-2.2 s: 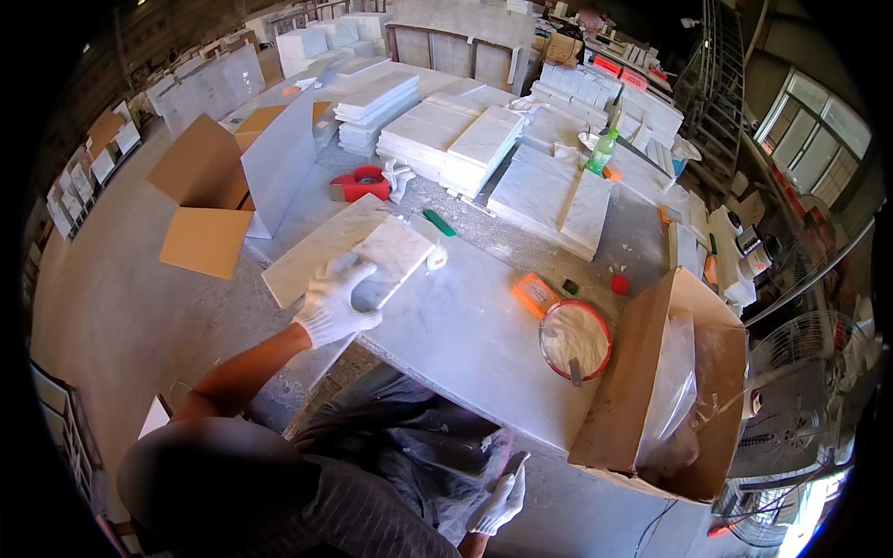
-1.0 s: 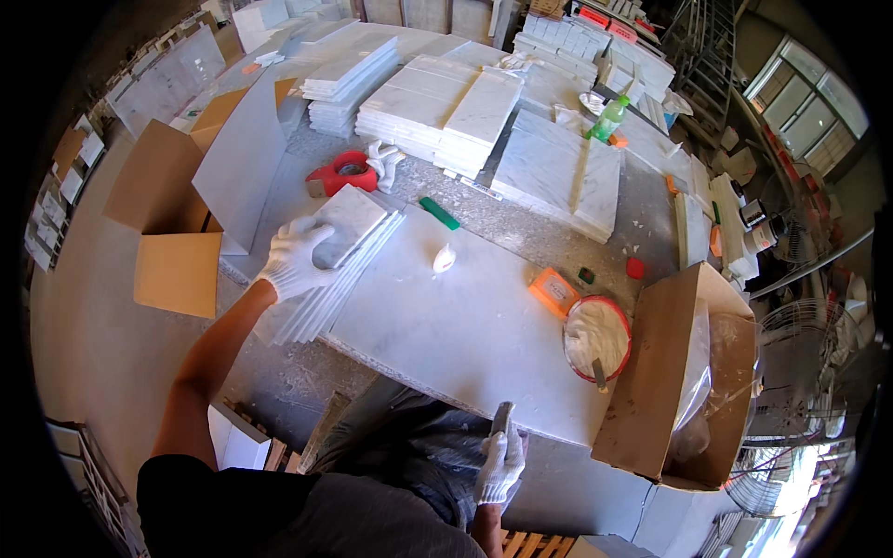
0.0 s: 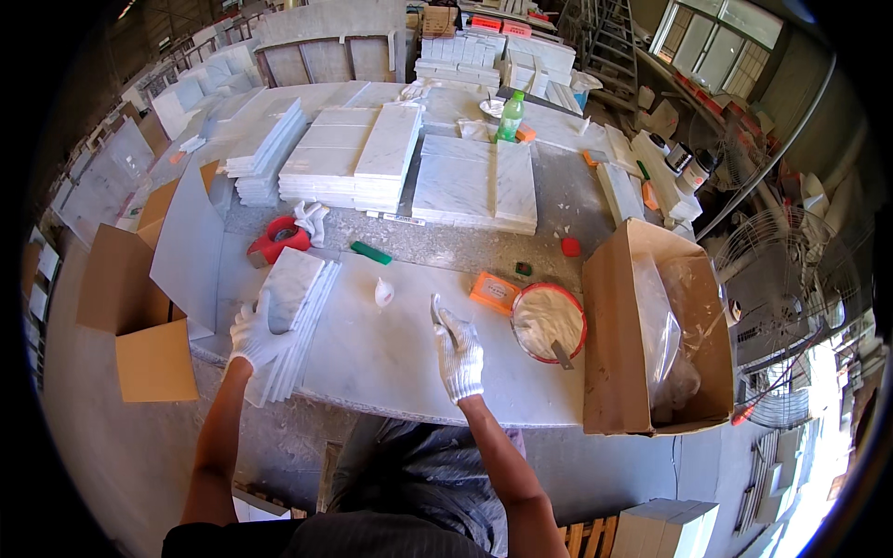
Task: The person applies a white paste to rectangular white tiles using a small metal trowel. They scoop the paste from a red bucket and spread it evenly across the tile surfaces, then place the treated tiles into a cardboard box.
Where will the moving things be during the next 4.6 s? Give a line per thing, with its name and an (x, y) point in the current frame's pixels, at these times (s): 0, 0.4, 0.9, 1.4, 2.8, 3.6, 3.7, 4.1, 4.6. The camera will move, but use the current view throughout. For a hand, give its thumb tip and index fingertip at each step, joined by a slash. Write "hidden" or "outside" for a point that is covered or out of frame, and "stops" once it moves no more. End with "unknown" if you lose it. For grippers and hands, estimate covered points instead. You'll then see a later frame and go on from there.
white marble tile: (279, 300) (268, 309) (268, 323) stops
thin metal scraper blade: (438, 311) (445, 327) hidden hidden (516, 333) stops
left hand: (291, 340)/(257, 289) (284, 335)/(261, 299) (417, 466)/(425, 438) (435, 483)/(439, 462) (414, 398)/(426, 379) (416, 391)/(425, 376) (411, 396)/(420, 383) (415, 400)/(425, 388) (417, 400)/(429, 392)
right hand: (437, 332)/(441, 309) (425, 336)/(434, 317) (393, 453)/(388, 423) (398, 472)/(396, 454) (641, 378)/(648, 369) (653, 214)/(659, 202) (641, 210)/(652, 201) (618, 220)/(638, 212) (622, 225)/(640, 210)

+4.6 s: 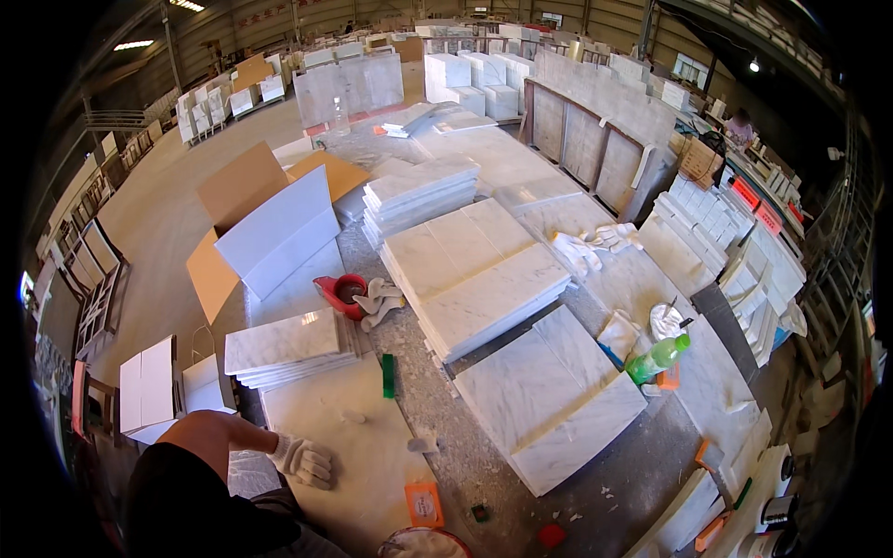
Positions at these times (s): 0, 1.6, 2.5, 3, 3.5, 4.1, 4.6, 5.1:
bunch of white marble tiles: (679, 516) (677, 512) (645, 517) outside (323, 506) (344, 471) (350, 468) (358, 469)
left hand: (313, 481)/(327, 487) (307, 479)/(320, 485) (319, 483)/(337, 487) (314, 480)/(332, 482) (316, 477)/(325, 479) (313, 458)/(324, 455) (307, 465)/(316, 462) (303, 460)/(294, 442)
right hand: (652, 543)/(686, 541) (651, 537)/(674, 534) (655, 538)/(652, 526) outside (316, 547)/(339, 542) (319, 494)/(334, 493) (307, 520)/(329, 520) outside

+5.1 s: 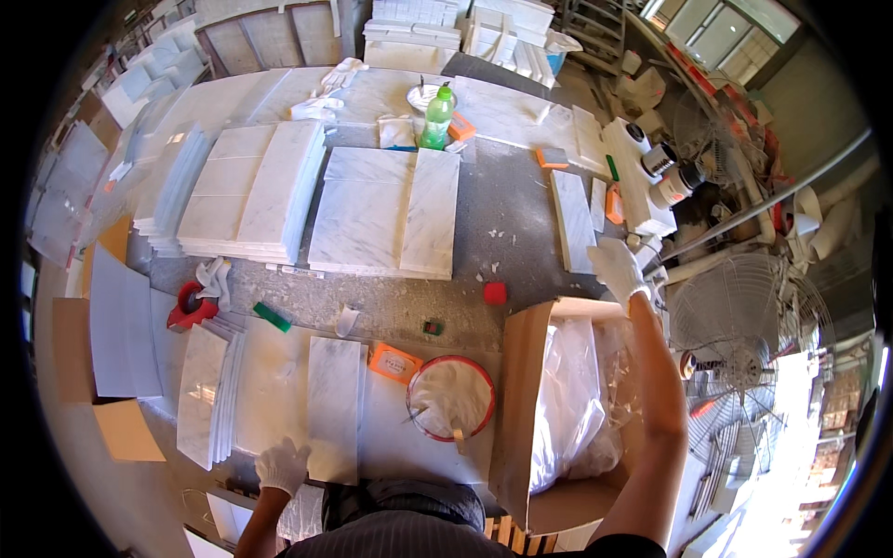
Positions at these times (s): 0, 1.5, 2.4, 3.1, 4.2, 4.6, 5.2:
bunch of white marble tiles: (573, 220) (578, 228) (568, 219) (511, 226) (323, 420) (324, 411) (324, 411)
left hand: (310, 451)/(292, 450) (351, 451)/(305, 423) (352, 450)/(308, 423) (340, 425)/(297, 397) (314, 428)/(309, 426) stops
right hand: (586, 252)/(592, 249) (572, 253)/(586, 244) (568, 227)/(572, 223) (545, 257)/(530, 238) (582, 238)/(592, 233) (570, 258)/(590, 247) (565, 264)/(590, 254)

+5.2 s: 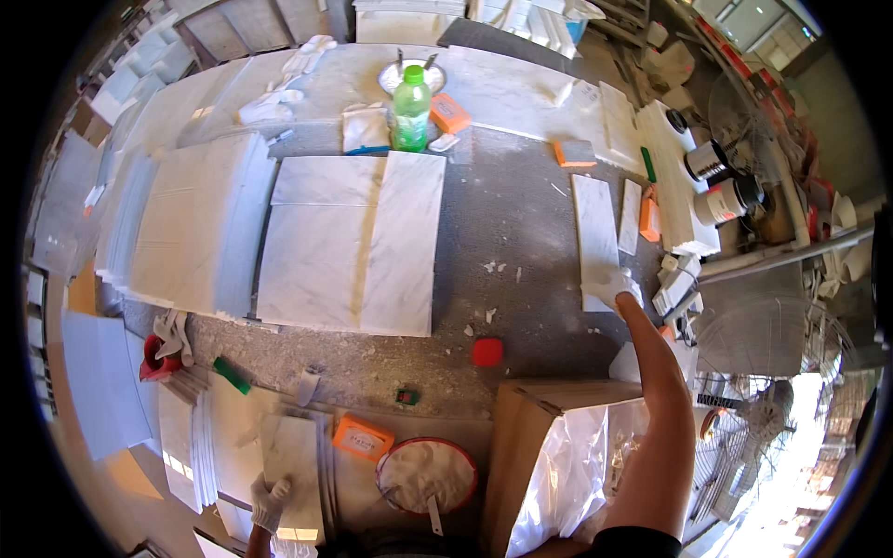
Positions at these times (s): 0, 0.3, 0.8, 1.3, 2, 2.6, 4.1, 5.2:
white marble tile: (597, 241) (600, 244) (593, 223) (491, 252) (274, 468) (308, 486) (304, 487) (295, 499)
left hand: (288, 483)/(284, 475) (293, 481)/(288, 474) (305, 473)/(298, 467) (308, 462)/(299, 449) (302, 466)/(294, 459) (275, 495)/(265, 484) (279, 518)/(274, 506) (293, 502)/(279, 490)
right hand: (584, 287)/(614, 272) (595, 294)/(629, 274) (608, 244)/(609, 235) (546, 275)/(523, 254) (321, 503)/(319, 484) (328, 511)/(338, 509) (346, 531)/(354, 514) (331, 539)/(328, 527)

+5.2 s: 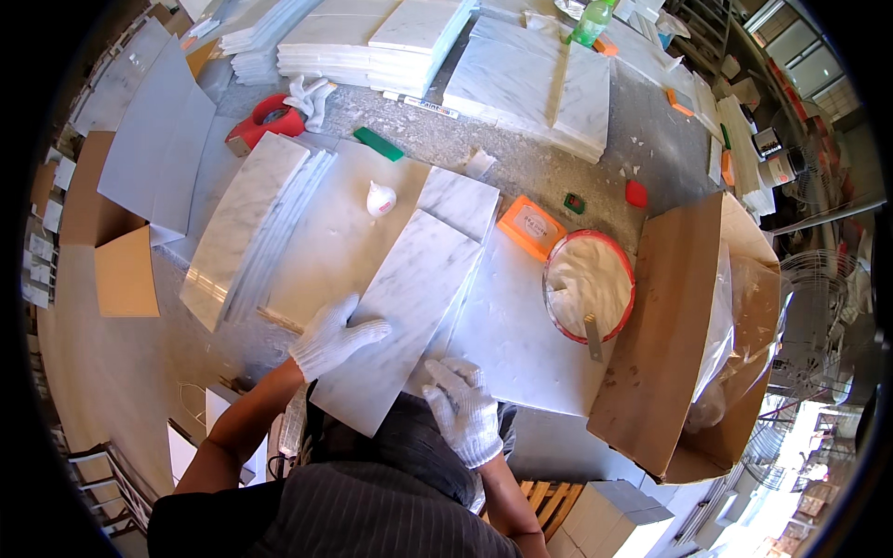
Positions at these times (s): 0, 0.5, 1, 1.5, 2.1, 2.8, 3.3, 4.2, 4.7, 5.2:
small metal trowel: (593, 336) (593, 336) (593, 336) (606, 330) (588, 341) (574, 328) (623, 318) stops
white marble tile: (398, 319) (392, 315) (397, 324) (450, 369) (454, 355) (452, 342) (450, 333) (410, 324) (422, 320) (438, 328)
left hand: (385, 329)/(363, 319) (366, 344)/(341, 328) (356, 345)/(344, 324) (427, 378)/(424, 352) (421, 366)/(417, 335) (424, 346)/(417, 321) (404, 330)/(397, 304) (381, 309)/(372, 288) (392, 331)/(383, 301) (409, 336)/(404, 311)
right hand: (427, 390)/(433, 366) (532, 383)/(548, 375) (591, 373)/(625, 361) (607, 356)/(617, 341) (599, 355)/(603, 345) (587, 346)/(594, 335) (612, 341)/(621, 328) (543, 290)/(548, 284) (596, 341)/(604, 328) (594, 357)/(603, 347)

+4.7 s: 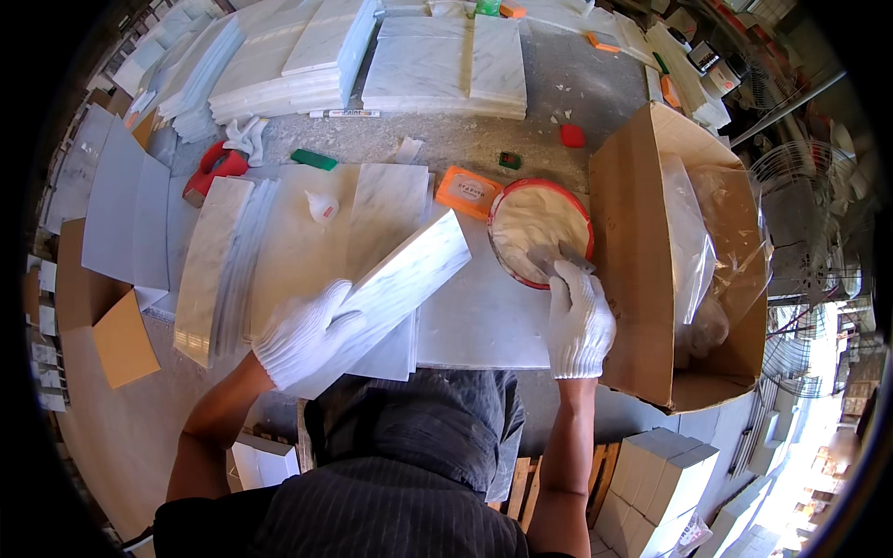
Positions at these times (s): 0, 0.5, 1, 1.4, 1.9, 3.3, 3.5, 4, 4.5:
white marble tile: (377, 300) (390, 303) (392, 297) (390, 295) (396, 281) (429, 286) stops
left hand: (356, 320)/(343, 294) (370, 320)/(362, 298) (372, 309)/(360, 289) (366, 303)/(361, 278) (381, 283)/(375, 265) (426, 269)/(437, 258) stops
right hand: (559, 281)/(563, 266) (565, 299)/(573, 288) (547, 288)/(554, 278) (558, 286)/(560, 274) (562, 281)/(564, 269) (561, 286)/(562, 274) (560, 284)/(562, 273) (559, 284)/(561, 272) (570, 286)/(573, 274)

